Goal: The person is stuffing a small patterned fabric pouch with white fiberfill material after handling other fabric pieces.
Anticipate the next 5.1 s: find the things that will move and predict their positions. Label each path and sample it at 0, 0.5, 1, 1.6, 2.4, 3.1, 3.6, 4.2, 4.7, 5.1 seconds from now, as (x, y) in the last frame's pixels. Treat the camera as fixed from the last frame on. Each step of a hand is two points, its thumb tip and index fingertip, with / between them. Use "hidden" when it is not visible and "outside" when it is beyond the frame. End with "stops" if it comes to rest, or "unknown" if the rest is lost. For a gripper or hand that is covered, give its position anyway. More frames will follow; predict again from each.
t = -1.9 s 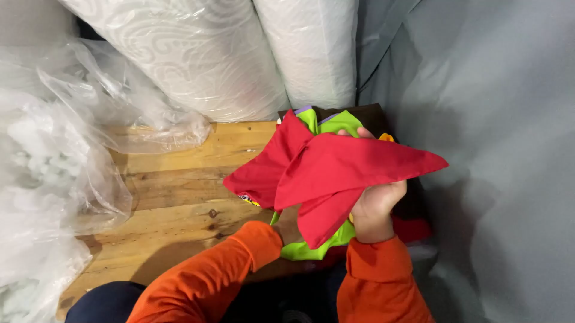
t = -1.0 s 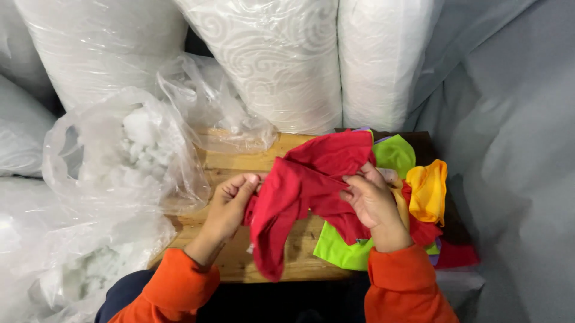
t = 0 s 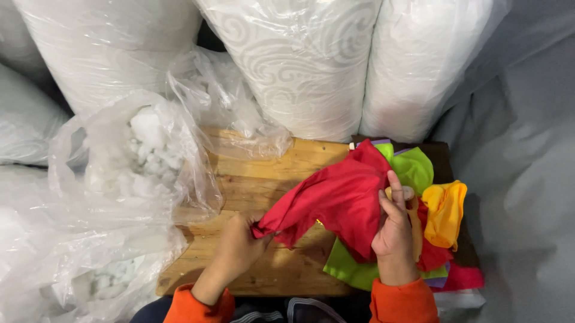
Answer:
red fabric cover: (319, 199) (294, 204) (286, 195) (295, 214) (307, 221) (292, 218) (297, 237) (301, 251) (304, 251) (306, 245)
left hand: (270, 232)/(265, 240) (259, 202)/(267, 179) (262, 187)/(233, 179) (287, 200)/(271, 182) (308, 224)/(307, 228) (316, 244)/(305, 213) (290, 212)/(294, 186) (307, 237)/(301, 230) (296, 227)/(295, 226) (316, 245)/(305, 238)
right hand: (382, 194)/(393, 174) (332, 200)/(344, 179) (354, 195)/(356, 177) (322, 211)/(319, 193) (319, 209)/(323, 195) (308, 224)/(303, 222) (317, 215)/(312, 214) (315, 234)/(309, 234) (324, 231)/(319, 230) (314, 232)/(310, 232)

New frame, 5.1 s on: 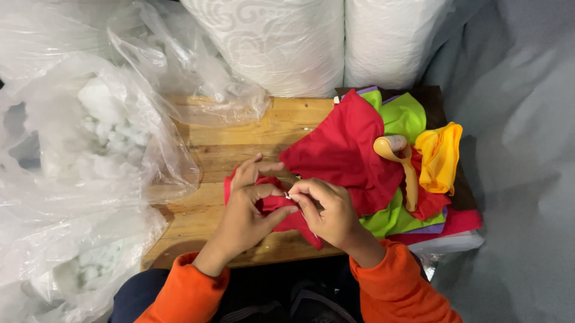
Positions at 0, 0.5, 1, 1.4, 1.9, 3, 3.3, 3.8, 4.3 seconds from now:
red fabric cover: (280, 206) (300, 211) (451, 205) (521, 190) (491, 181) (454, 163) stops
red fabric cover: (346, 153) (346, 153) (346, 153) (346, 153) (346, 153) (248, 163) (241, 171) (300, 226) (382, 156)
Mickey Mouse patterned pouch: hidden hidden hidden hidden hidden (317, 170) (317, 160) (266, 199) (274, 159)
left hand: (297, 207)/(285, 200) (275, 184)/(260, 195) (317, 204)/(308, 152) (349, 194)/(350, 157) (302, 171)/(301, 163) (263, 162)/(262, 137) (286, 175)/(261, 139) (239, 159)/(265, 160) (212, 140)/(229, 141)
right hand: (294, 193)/(290, 193) (309, 179)/(310, 161) (366, 192)/(357, 169) (528, 168)/(528, 157) (431, 150)/(453, 132) (333, 153)/(355, 126) (349, 130)/(343, 136) (328, 141)/(333, 122) (378, 141)/(390, 120)

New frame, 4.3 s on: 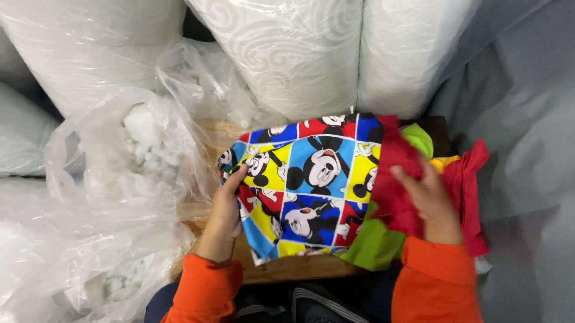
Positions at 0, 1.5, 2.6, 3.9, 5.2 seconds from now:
red fabric cover: (397, 184) (447, 202) stops
Mickey Mouse patterned pouch: (301, 184) (303, 216) (288, 179) (315, 196) (278, 184)
left hand: (249, 166)/(260, 167) (313, 206)/(303, 186) (220, 173)/(207, 176) (286, 203)/(300, 178) (301, 206)/(273, 172)
right hand: (393, 170)/(403, 151) (313, 201)/(309, 177) (351, 181)/(344, 172) (360, 171)/(364, 167) (316, 198)/(316, 198)

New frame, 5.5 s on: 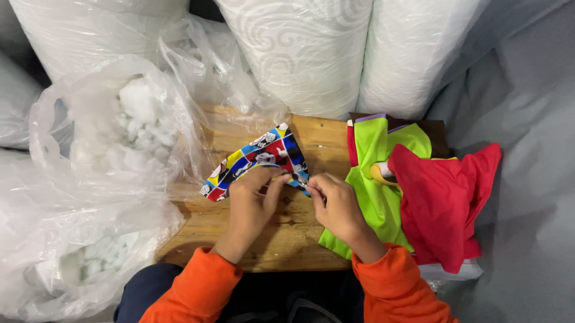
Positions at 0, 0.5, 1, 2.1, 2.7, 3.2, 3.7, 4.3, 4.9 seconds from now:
Mickey Mouse patterned pouch: (265, 163) (263, 163) (261, 178) (293, 181) (289, 181) (298, 183) (318, 179) (299, 175) (286, 177)
left hand: (291, 176)/(287, 174) (248, 150)/(249, 151) (291, 183)/(261, 168) (262, 182)/(275, 167) (262, 156)/(271, 153) (261, 151)/(280, 164) (316, 215)/(313, 205) (271, 187)/(267, 186) (272, 196)/(263, 184)
right hand: (309, 189)/(310, 190) (322, 188)/(325, 177) (293, 196)/(294, 192) (330, 179)/(326, 154) (309, 177)/(309, 169) (340, 164)/(331, 160) (330, 177)/(334, 172) (322, 179)/(326, 168) (295, 205)/(297, 213)

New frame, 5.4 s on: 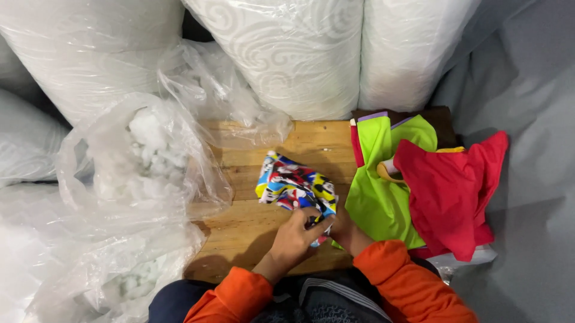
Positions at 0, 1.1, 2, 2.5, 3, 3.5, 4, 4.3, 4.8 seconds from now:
Mickey Mouse patterned pouch: (296, 188) (302, 184) (311, 190) (308, 190) (299, 190) (304, 201) (292, 201) (294, 197) (275, 188)
left hand: (319, 236)/(331, 217) (278, 187)/(284, 187) (291, 199)/(275, 168) (285, 201)/(292, 214) (294, 213)/(294, 181) (294, 212)/(299, 211) (274, 213)/(275, 196) (303, 202)/(305, 200) (283, 198)/(277, 195)
right hand: (295, 211)/(302, 187) (333, 180)/(332, 173) (343, 167)/(323, 172) (337, 187)/(340, 171) (297, 213)/(294, 209) (300, 212)/(312, 212) (291, 237)/(304, 224) (299, 207)/(312, 213) (288, 200)/(296, 205)

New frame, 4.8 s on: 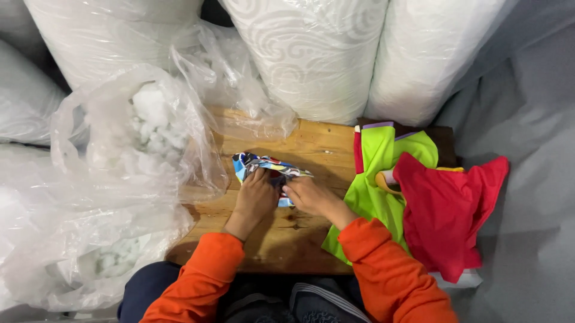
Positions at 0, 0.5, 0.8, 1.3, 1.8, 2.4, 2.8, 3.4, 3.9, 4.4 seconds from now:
Mickey Mouse patterned pouch: (272, 176) (265, 182) (266, 183) (264, 190) (253, 188) stops
clump of white fiberfill: (155, 112) (155, 112) (155, 112) (155, 112) (155, 112) (155, 112) (150, 135) (150, 151) (147, 161) (169, 140)
left hand: (278, 188)/(272, 185) (256, 179)/(262, 175) (258, 182)/(264, 179) (250, 170)/(251, 163) (156, 168)/(132, 145) (118, 164)/(106, 136) (146, 175)/(121, 148) (131, 166)/(119, 129) (152, 199)/(134, 141) (137, 157)/(111, 132)
right hand: (284, 188)/(291, 195) (282, 191)/(278, 178) (281, 191)/(276, 174) (253, 166)/(249, 160) (136, 141)/(124, 99) (147, 169)/(128, 149) (155, 141)/(166, 122) (144, 130)/(135, 106) (153, 182)/(147, 153) (194, 148)/(191, 134)

